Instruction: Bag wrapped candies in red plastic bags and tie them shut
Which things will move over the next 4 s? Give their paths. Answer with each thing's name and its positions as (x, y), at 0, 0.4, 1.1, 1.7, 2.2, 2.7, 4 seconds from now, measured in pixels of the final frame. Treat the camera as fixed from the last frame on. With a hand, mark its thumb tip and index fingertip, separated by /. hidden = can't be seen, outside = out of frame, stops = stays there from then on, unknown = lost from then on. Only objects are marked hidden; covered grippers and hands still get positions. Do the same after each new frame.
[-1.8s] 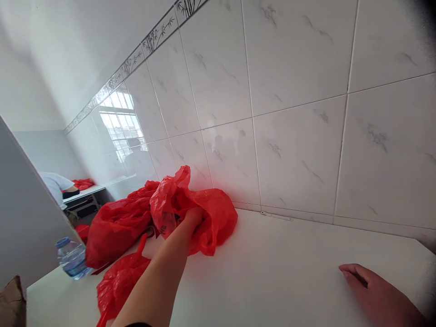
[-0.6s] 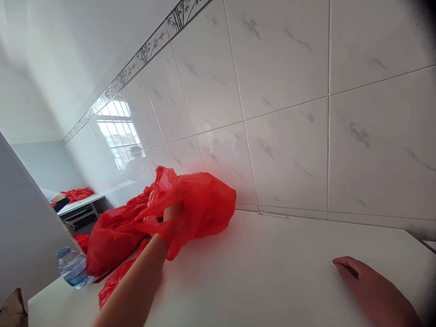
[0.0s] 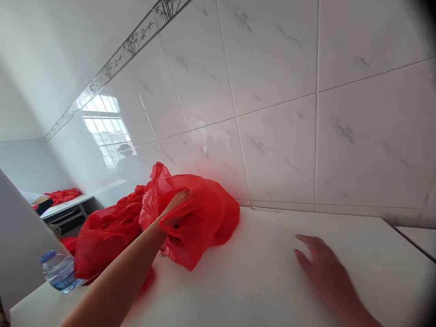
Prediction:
large red plastic supply bag: hidden (199, 227) (193, 218) (190, 219) (175, 221) (175, 220) (163, 210)
small red plastic bag: hidden hidden hidden hidden (327, 252) (334, 261) (349, 274)
twisted crumpled red plastic bag: hidden hidden (159, 163) (203, 112) (270, 215) (261, 225) (249, 230)
right hand: (301, 249)/(297, 238) (221, 257)/(221, 235) (226, 252)/(226, 241) (216, 267)/(215, 238) (234, 294)/(235, 286) (294, 294)/(276, 275) (367, 282)/(372, 297)

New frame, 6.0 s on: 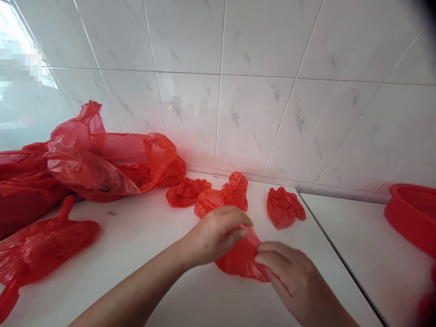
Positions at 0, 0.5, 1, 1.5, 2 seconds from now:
small red plastic bag: (238, 253) (221, 257) (228, 248) (245, 242) (239, 230)
right hand: (274, 264)/(259, 268) (262, 299)/(256, 296) (256, 256)/(244, 239) (283, 227)/(278, 226) (283, 204)/(283, 198)

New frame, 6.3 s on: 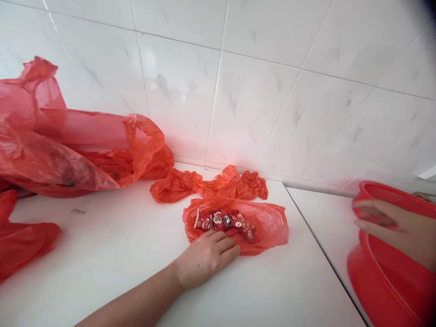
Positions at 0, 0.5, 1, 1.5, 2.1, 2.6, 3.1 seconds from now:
small red plastic bag: (238, 225) (239, 226) (239, 228) (247, 216) (239, 242) (242, 252) (248, 258)
left hand: (231, 253)/(239, 252) (231, 254)/(238, 250) (193, 209)/(184, 192) (191, 147)/(187, 139) (216, 181)/(217, 167) (245, 208)/(245, 194) (232, 208)/(238, 212)

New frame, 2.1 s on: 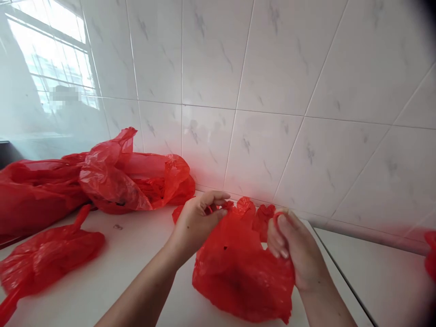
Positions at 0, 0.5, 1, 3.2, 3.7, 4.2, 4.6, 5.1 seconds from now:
small red plastic bag: (242, 271) (245, 281) (251, 291) (246, 298) (126, 237) (104, 256) stops
small red plastic bag: (266, 219) (266, 219) (266, 219) (273, 226) (273, 227) (295, 226) (274, 231) (257, 238)
left hand: (226, 210)/(228, 198) (249, 237)/(249, 224) (240, 237)/(245, 243) (217, 291)/(245, 285) (111, 235)/(132, 222) (230, 296)/(241, 257) (285, 322)/(250, 228) (222, 231)/(225, 230)
right hand: (279, 214)/(277, 226) (247, 226)/(244, 242) (268, 231)/(255, 254) (272, 241)/(271, 239) (272, 241)/(273, 242) (308, 229)/(305, 231) (291, 223)/(288, 232) (299, 220)/(295, 224)

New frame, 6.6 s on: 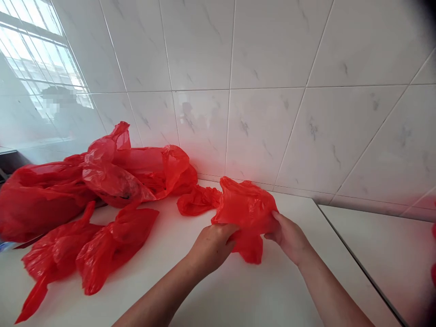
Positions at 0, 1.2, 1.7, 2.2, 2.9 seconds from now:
small red plastic bag: (245, 213) (238, 243) (240, 257) (233, 247) (236, 248)
right hand: (271, 210)/(262, 215) (283, 233)/(274, 230) (269, 231)/(263, 235) (274, 263)/(272, 264) (262, 257)/(251, 253)

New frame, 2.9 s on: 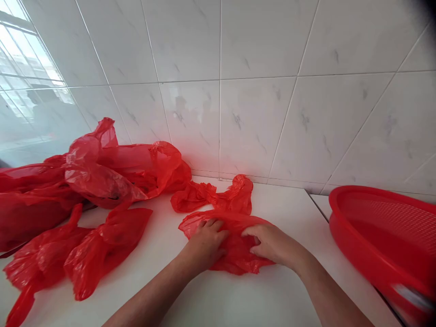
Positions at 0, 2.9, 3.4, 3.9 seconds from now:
small red plastic bag: (232, 242) (233, 228) (236, 228) (241, 235)
left hand: (222, 251)/(230, 239) (235, 257)/(247, 262) (235, 257)/(244, 244) (207, 208)/(188, 190)

